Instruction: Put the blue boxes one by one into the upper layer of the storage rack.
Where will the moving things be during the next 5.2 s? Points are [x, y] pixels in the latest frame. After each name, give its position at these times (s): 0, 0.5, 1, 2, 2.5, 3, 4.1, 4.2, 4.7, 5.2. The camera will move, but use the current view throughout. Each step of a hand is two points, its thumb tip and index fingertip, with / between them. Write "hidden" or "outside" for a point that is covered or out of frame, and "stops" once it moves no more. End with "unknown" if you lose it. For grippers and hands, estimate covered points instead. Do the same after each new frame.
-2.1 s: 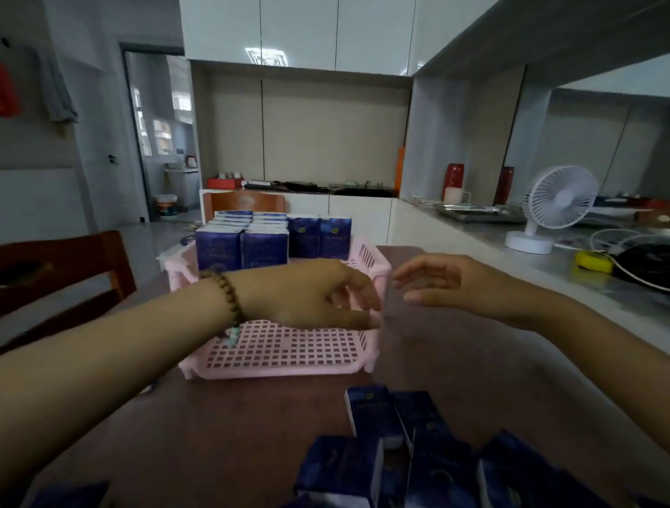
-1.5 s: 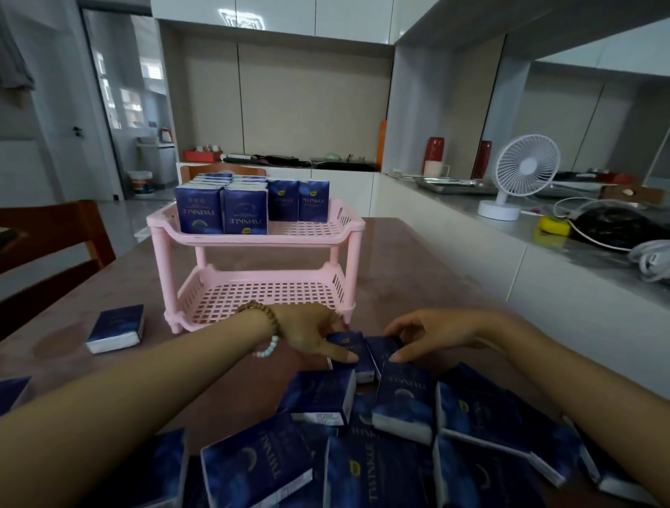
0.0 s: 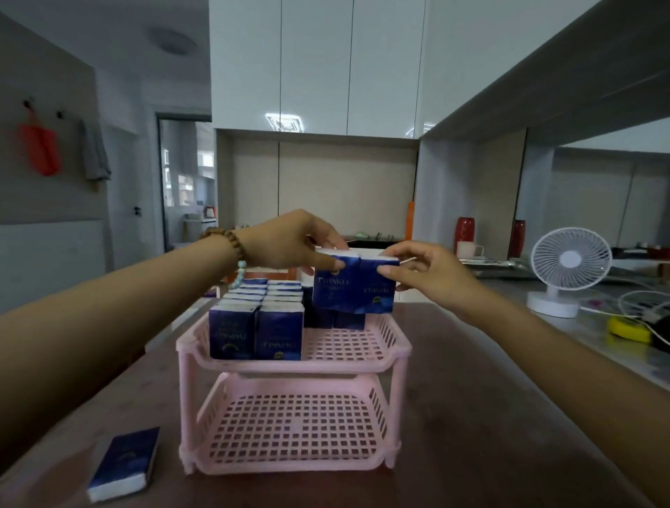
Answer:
blue tissue pack: [336, 280] [323, 301] [319, 309] [320, 311] [320, 317] [319, 324] [319, 324] [319, 324] [319, 324] hidden
blue tissue pack: [377, 285] [356, 301] [350, 309] [352, 312] [353, 318] [353, 318] [353, 318] [353, 318] [353, 318] hidden
blue tissue pack: outside outside outside outside outside outside [332, 282] [329, 276] [331, 279] [325, 301]
blue tissue pack: outside outside outside outside outside outside [428, 303] [415, 289] [404, 275] [366, 309]
left hand: [341, 262]/[351, 255] [326, 282]/[333, 278] [322, 291]/[327, 284] [331, 293]/[334, 286] [397, 345]/[402, 323] outside [330, 282]/[338, 270] [330, 273]/[336, 258] [332, 273]/[339, 266] [322, 297]/[328, 283]
right hand: [381, 267]/[380, 254] [361, 283]/[361, 275] [355, 292]/[356, 282] [358, 307]/[363, 287] [417, 352]/[412, 321] outside [408, 323]/[410, 291] [399, 307]/[403, 279] [390, 276]/[388, 264] [362, 311]/[376, 300]

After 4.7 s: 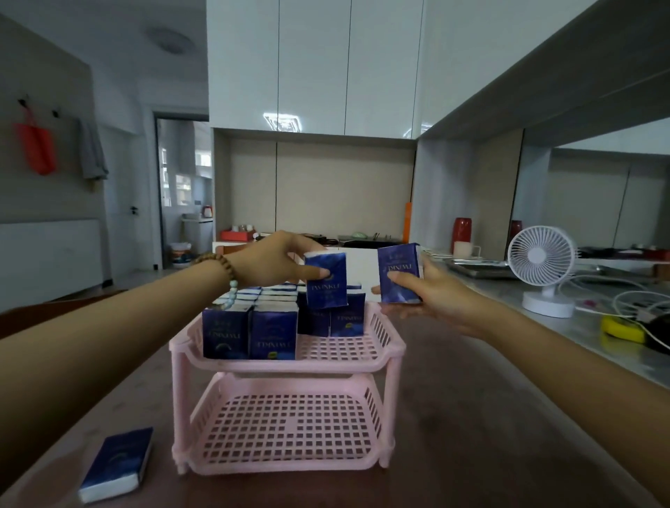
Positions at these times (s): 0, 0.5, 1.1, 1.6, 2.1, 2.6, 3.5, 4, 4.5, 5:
blue tissue pack: [326, 279] [320, 301] [316, 320] [314, 321] [312, 335] [312, 335] [312, 335] [312, 335] hidden hidden
blue tissue pack: [399, 274] [361, 309] [352, 318] [348, 318] [346, 333] stops
blue tissue pack: outside outside outside outside outside outside outside outside [317, 312] [323, 301]
blue tissue pack: outside outside outside outside outside outside outside [370, 499] [393, 321] [372, 303]
left hand: [327, 273]/[334, 265] [317, 296]/[323, 283] [321, 302]/[319, 278] [325, 303]/[322, 274] [355, 303]/[357, 260] outside unknown
right hand: [385, 276]/[383, 264] [357, 311]/[371, 300] [337, 315]/[343, 300] [339, 318]/[348, 303] [389, 316]/[397, 278] outside outside outside/[378, 456] [396, 302]/[389, 280] [380, 285]/[377, 273]

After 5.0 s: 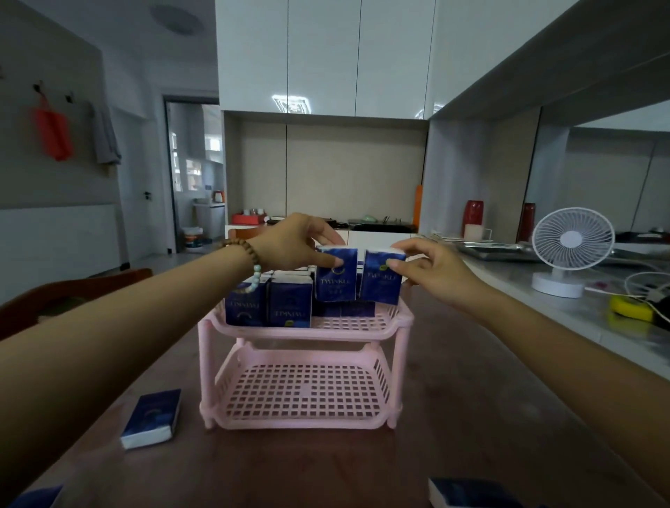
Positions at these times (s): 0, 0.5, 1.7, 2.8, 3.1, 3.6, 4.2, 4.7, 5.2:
blue tissue pack: [336, 274] [330, 289] hidden [331, 303] [331, 303] [331, 303] [331, 303] hidden hidden
blue tissue pack: [382, 277] [365, 290] [367, 302] [367, 302] [367, 302] [367, 302] [367, 302] hidden hidden
blue tissue pack: [471, 494] [471, 494] [471, 494] [471, 480] [471, 454] [417, 352] [340, 266] [332, 296] [330, 303]
blue tissue pack: outside outside outside outside outside [497, 374] [394, 270] [370, 293] [364, 304]
left hand: [340, 260]/[346, 246] [333, 276]/[338, 267] [396, 306]/[399, 284] outside/[459, 469] [464, 461]/[460, 444] [412, 342]/[412, 322] [339, 251]/[342, 238] [331, 283]/[332, 276] [331, 286]/[331, 272]
right hand: [391, 260]/[387, 248] [371, 276]/[373, 267] [418, 299]/[416, 282] outside outside/[547, 507] [496, 383]/[505, 366] [399, 260]/[400, 242] [374, 282]/[370, 268] [363, 291]/[366, 274]

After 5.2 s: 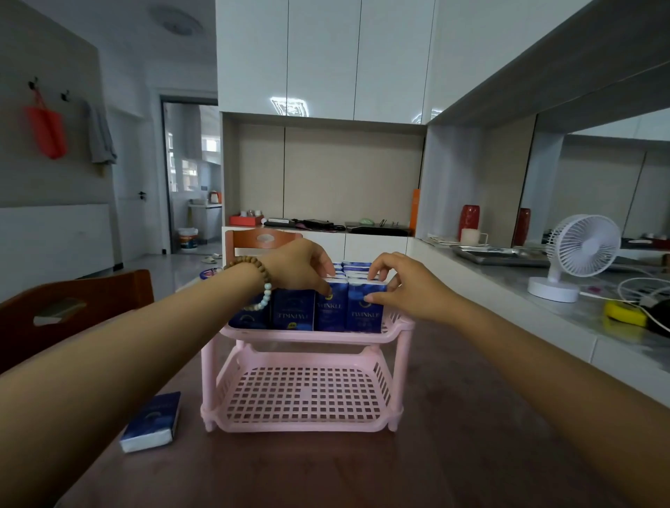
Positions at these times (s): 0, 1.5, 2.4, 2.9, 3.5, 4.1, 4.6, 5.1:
blue tissue pack: [332, 306] [337, 325] hidden hidden hidden hidden hidden hidden
blue tissue pack: hidden outside [374, 357] [343, 288] [332, 309] stops
blue tissue pack: hidden outside [438, 362] [386, 290] [371, 310] stops
left hand: [333, 289]/[333, 275] outside [384, 347]/[400, 319] [346, 269]/[355, 261] [338, 296]/[340, 273] [327, 288]/[323, 263] [278, 271]/[270, 285] [295, 253]/[290, 255]
right hand: [365, 295]/[369, 277] outside [436, 338]/[422, 318] [388, 274]/[387, 259] [371, 299]/[372, 278] [349, 294]/[344, 263] [336, 283]/[344, 283] [318, 260]/[329, 246]

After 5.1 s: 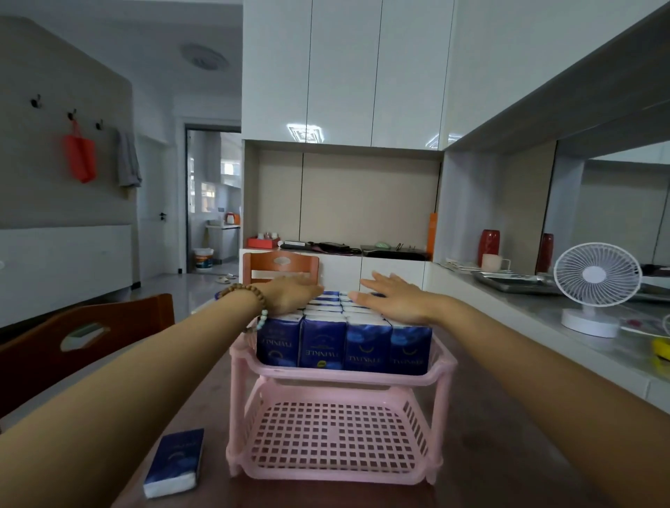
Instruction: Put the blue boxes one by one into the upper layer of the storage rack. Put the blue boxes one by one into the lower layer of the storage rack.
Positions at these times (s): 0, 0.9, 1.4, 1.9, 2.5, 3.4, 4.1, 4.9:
blue tissue pack: outside outside outside outside outside outside [282, 507] [296, 477]
blue tissue pack: hidden hidden outside outside outside outside outside [303, 447]
left hand: [325, 285]/[318, 285] [326, 274]/[319, 278] outside/[194, 487] outside outside outside outside/[252, 484] [231, 462]/[230, 439]
right hand: [350, 292]/[358, 277] [346, 281]/[346, 269] outside/[201, 498] outside outside outside/[339, 506] outside/[283, 490] [302, 487]/[303, 444]

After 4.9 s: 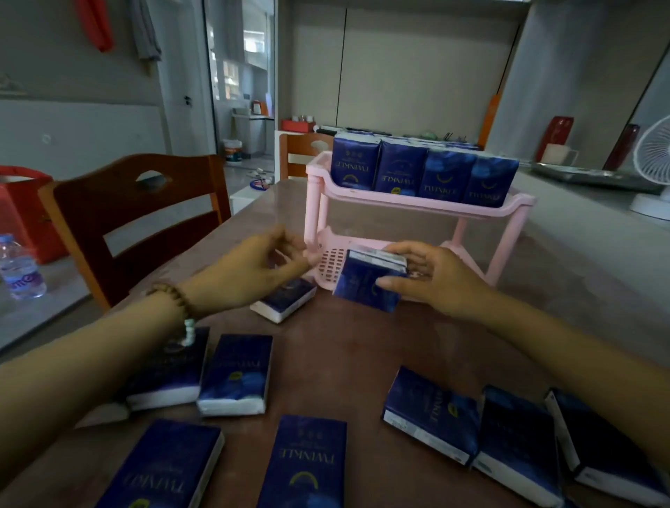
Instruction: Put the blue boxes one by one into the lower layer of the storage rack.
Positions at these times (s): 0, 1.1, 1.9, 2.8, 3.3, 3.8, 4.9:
blue tissue pack: [368, 282] [344, 247] [347, 253] [347, 253] [347, 253] [347, 253] hidden
blue tissue pack: [377, 258] [348, 229] stops
blue tissue pack: [284, 297] [282, 293] [336, 342] [359, 342] [379, 339] [391, 266] [345, 239]
blue tissue pack: [431, 414] [431, 414] [427, 403] [394, 362] [381, 362] [389, 290] [345, 259]
left hand: [317, 258]/[311, 247] [304, 272]/[301, 257] [346, 350]/[337, 320] [338, 313]/[353, 314] [367, 374]/[377, 320] [318, 256]/[323, 235] [309, 265]/[299, 232]
right hand: [377, 285]/[376, 256] [347, 246]/[362, 209] [428, 434]/[406, 382] [404, 372]/[391, 338] [391, 375]/[385, 314] [401, 310]/[405, 266] [358, 262]/[374, 231]

